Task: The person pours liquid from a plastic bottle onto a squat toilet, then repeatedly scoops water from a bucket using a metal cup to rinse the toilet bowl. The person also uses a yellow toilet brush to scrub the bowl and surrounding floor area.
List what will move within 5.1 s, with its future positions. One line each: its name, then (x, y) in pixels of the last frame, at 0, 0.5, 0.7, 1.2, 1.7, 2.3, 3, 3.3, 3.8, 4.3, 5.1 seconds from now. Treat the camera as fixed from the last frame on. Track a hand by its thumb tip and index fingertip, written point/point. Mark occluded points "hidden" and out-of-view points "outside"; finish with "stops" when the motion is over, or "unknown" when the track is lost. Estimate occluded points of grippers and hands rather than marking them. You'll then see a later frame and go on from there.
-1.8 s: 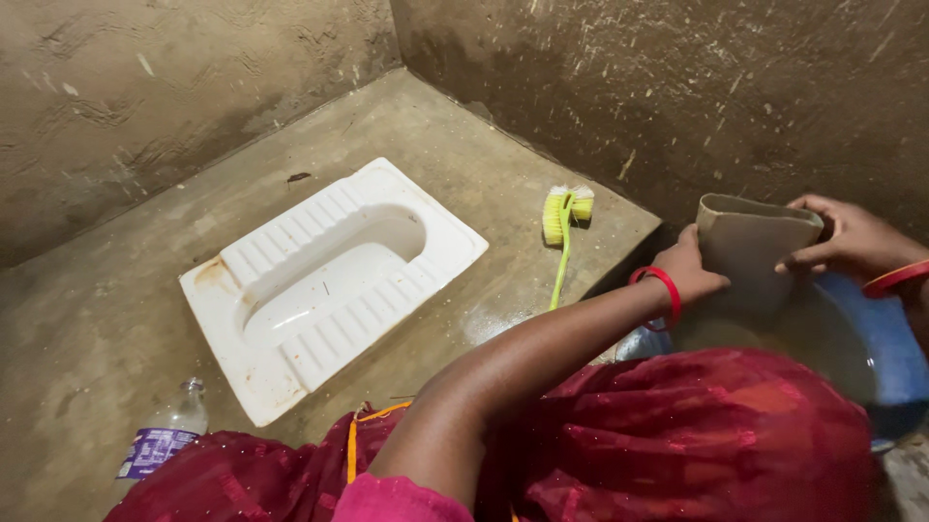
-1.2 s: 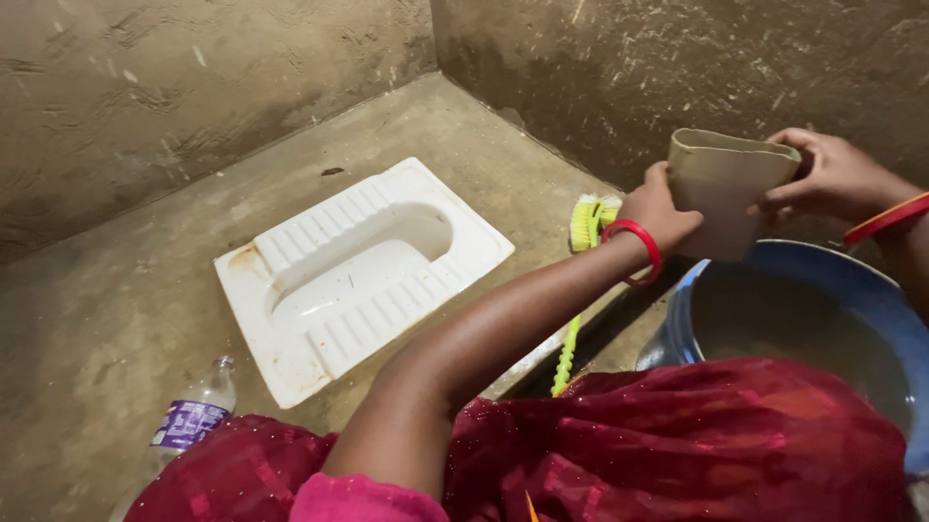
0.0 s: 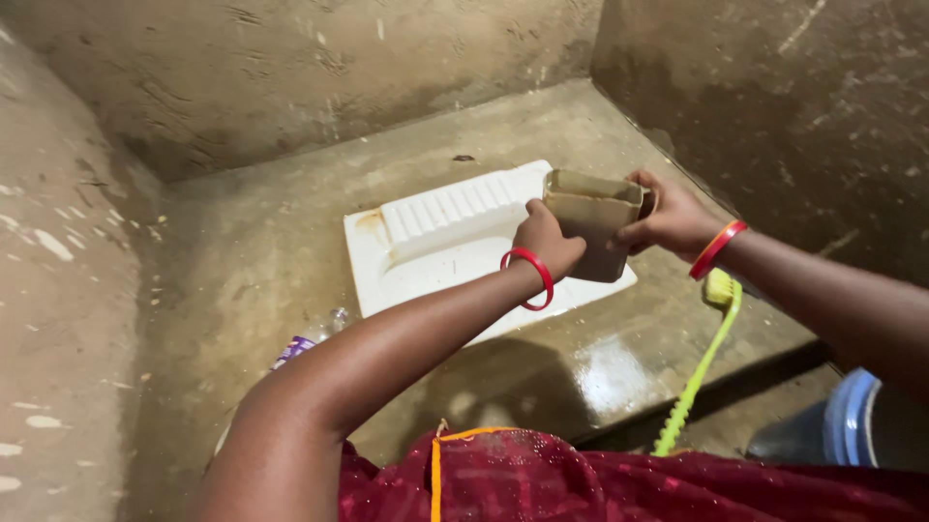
rectangular grey plastic scoop container: (592, 223) (523, 222) (498, 221) (435, 182) (374, 181) (333, 169) (297, 155) (210, 113) (202, 114) (252, 132) (135, 133)
left hand: (577, 239)/(540, 214) (508, 237)/(476, 214) (484, 236)/(454, 214) (437, 215)/(419, 207) (377, 194)/(356, 192) (337, 180)/(319, 183) (296, 164)/(296, 177) (218, 139)/(235, 155) (207, 143)/(223, 156) (241, 151)/(262, 166) (149, 157)/(191, 176)
right hand: (617, 237)/(617, 196) (544, 233)/(543, 196) (517, 228)/(517, 194) (451, 190)/(454, 152) (387, 190)/(384, 150) (355, 185)/(334, 125) (314, 173)/(303, 129) (224, 128)/(234, 108) (224, 136)/(232, 105) (269, 160)/(279, 128) (177, 154)/(170, 98)

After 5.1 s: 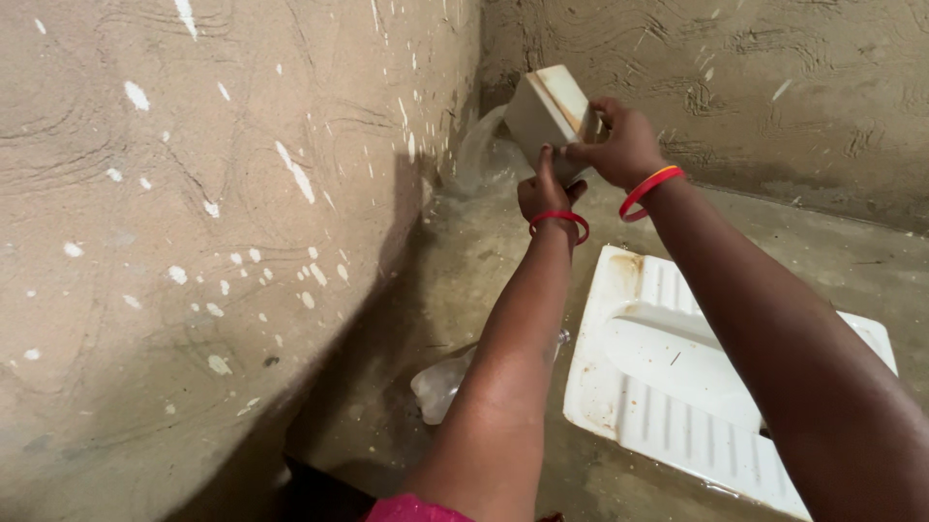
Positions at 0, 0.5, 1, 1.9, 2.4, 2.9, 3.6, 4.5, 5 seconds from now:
rectangular grey plastic scoop container: (550, 122) (584, 140) (625, 167) (608, 209) (587, 223) (615, 196) (673, 119) (729, 199) (734, 234)
left hand: (547, 146)/(554, 172) (572, 154)/(567, 182) (596, 167)/(589, 198) (567, 195)/(572, 230) (549, 193)/(558, 234) (567, 164)/(563, 196) (637, 138)/(616, 131) (697, 202)/(689, 207) (705, 220)/(697, 225)
right hand: (568, 155)/(595, 108) (603, 179)/(627, 130) (638, 204)/(667, 165) (628, 236)/(649, 201) (606, 255)/(629, 213) (632, 196)/(625, 205) (704, 142)/(694, 144) (742, 188)/(758, 203) (746, 205)/(765, 233)

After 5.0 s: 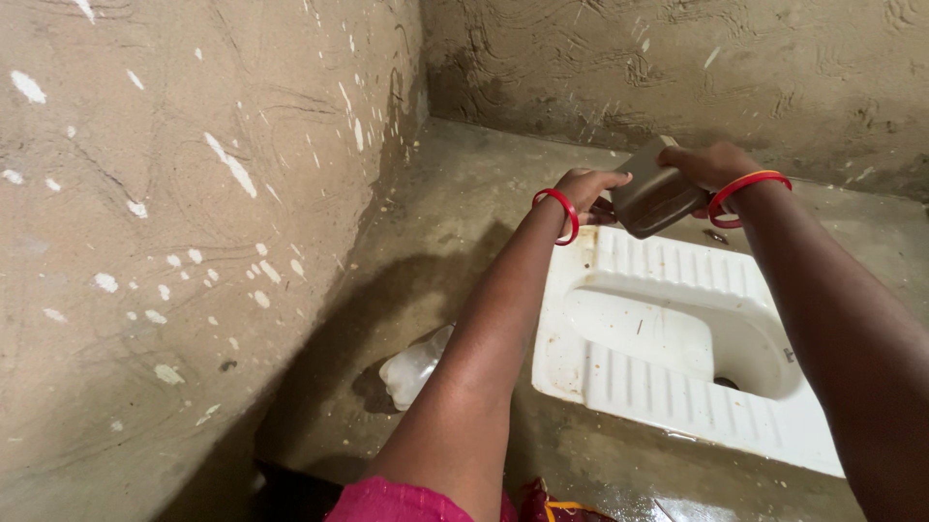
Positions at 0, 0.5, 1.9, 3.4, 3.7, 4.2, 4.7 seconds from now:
rectangular grey plastic scoop container: (656, 187) (678, 189) (885, 224) outside outside outside outside
left hand: (629, 176)/(623, 182) (652, 184)/(643, 194) (820, 230)/(810, 225) outside outside outside outside
right hand: (663, 159)/(682, 184) (685, 175)/(703, 193) (865, 235)/(887, 253) outside outside outside outside

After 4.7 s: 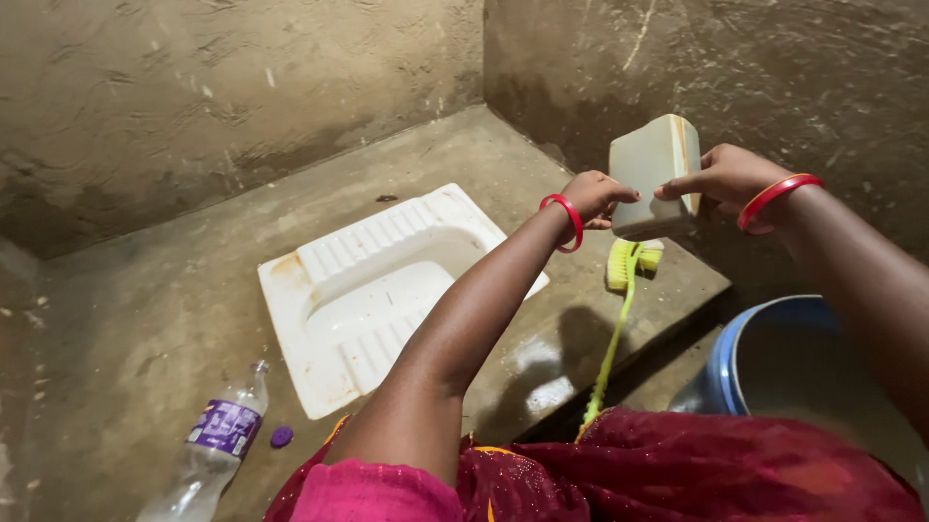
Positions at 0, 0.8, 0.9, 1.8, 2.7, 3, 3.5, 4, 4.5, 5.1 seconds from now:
rectangular grey plastic scoop container: (653, 177) (834, 271) (846, 291) (826, 343) (799, 372) stops
yellow toilet brush: (620, 326) (620, 326) (620, 326) (620, 326) (620, 326) (620, 326) (620, 326) (620, 326) (605, 340) (602, 340)
left hand: (637, 194)/(632, 201) (773, 287)/(750, 272) (784, 301)/(755, 284) (772, 348)/(756, 332) (660, 283)/(649, 273) (643, 285)/(634, 288) (651, 327)/(638, 313) (645, 329)/(638, 315) (639, 345)/(627, 335) (638, 354)/(625, 346)
right hand: (664, 195)/(684, 203) (826, 286)/(816, 264) (831, 295)/(823, 276) (852, 354)/(834, 315) (639, 258)/(655, 248) (632, 272)/(648, 279) (631, 300)/(643, 298) (631, 303)/(640, 301) (622, 318)/(630, 315) (619, 315)/(627, 319)

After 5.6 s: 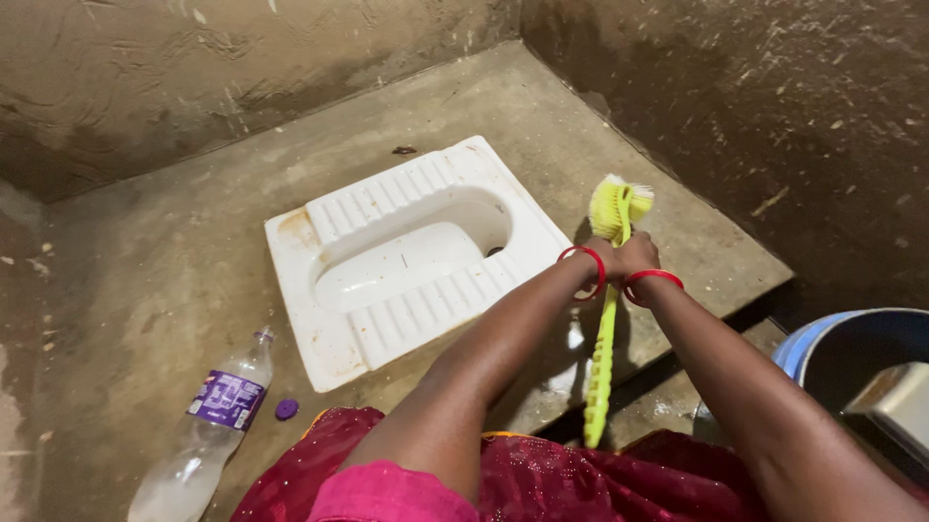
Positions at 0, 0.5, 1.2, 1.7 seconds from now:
yellow toilet brush: (610, 302) (569, 299) (479, 267) (419, 262)
left hand: (633, 278)/(615, 274) (558, 262)/(558, 260) (474, 236)/(470, 219) (412, 225)/(411, 215)
right hand: (597, 246)/(630, 243) (554, 224)/(563, 226) (460, 227)/(466, 206) (404, 225)/(403, 213)

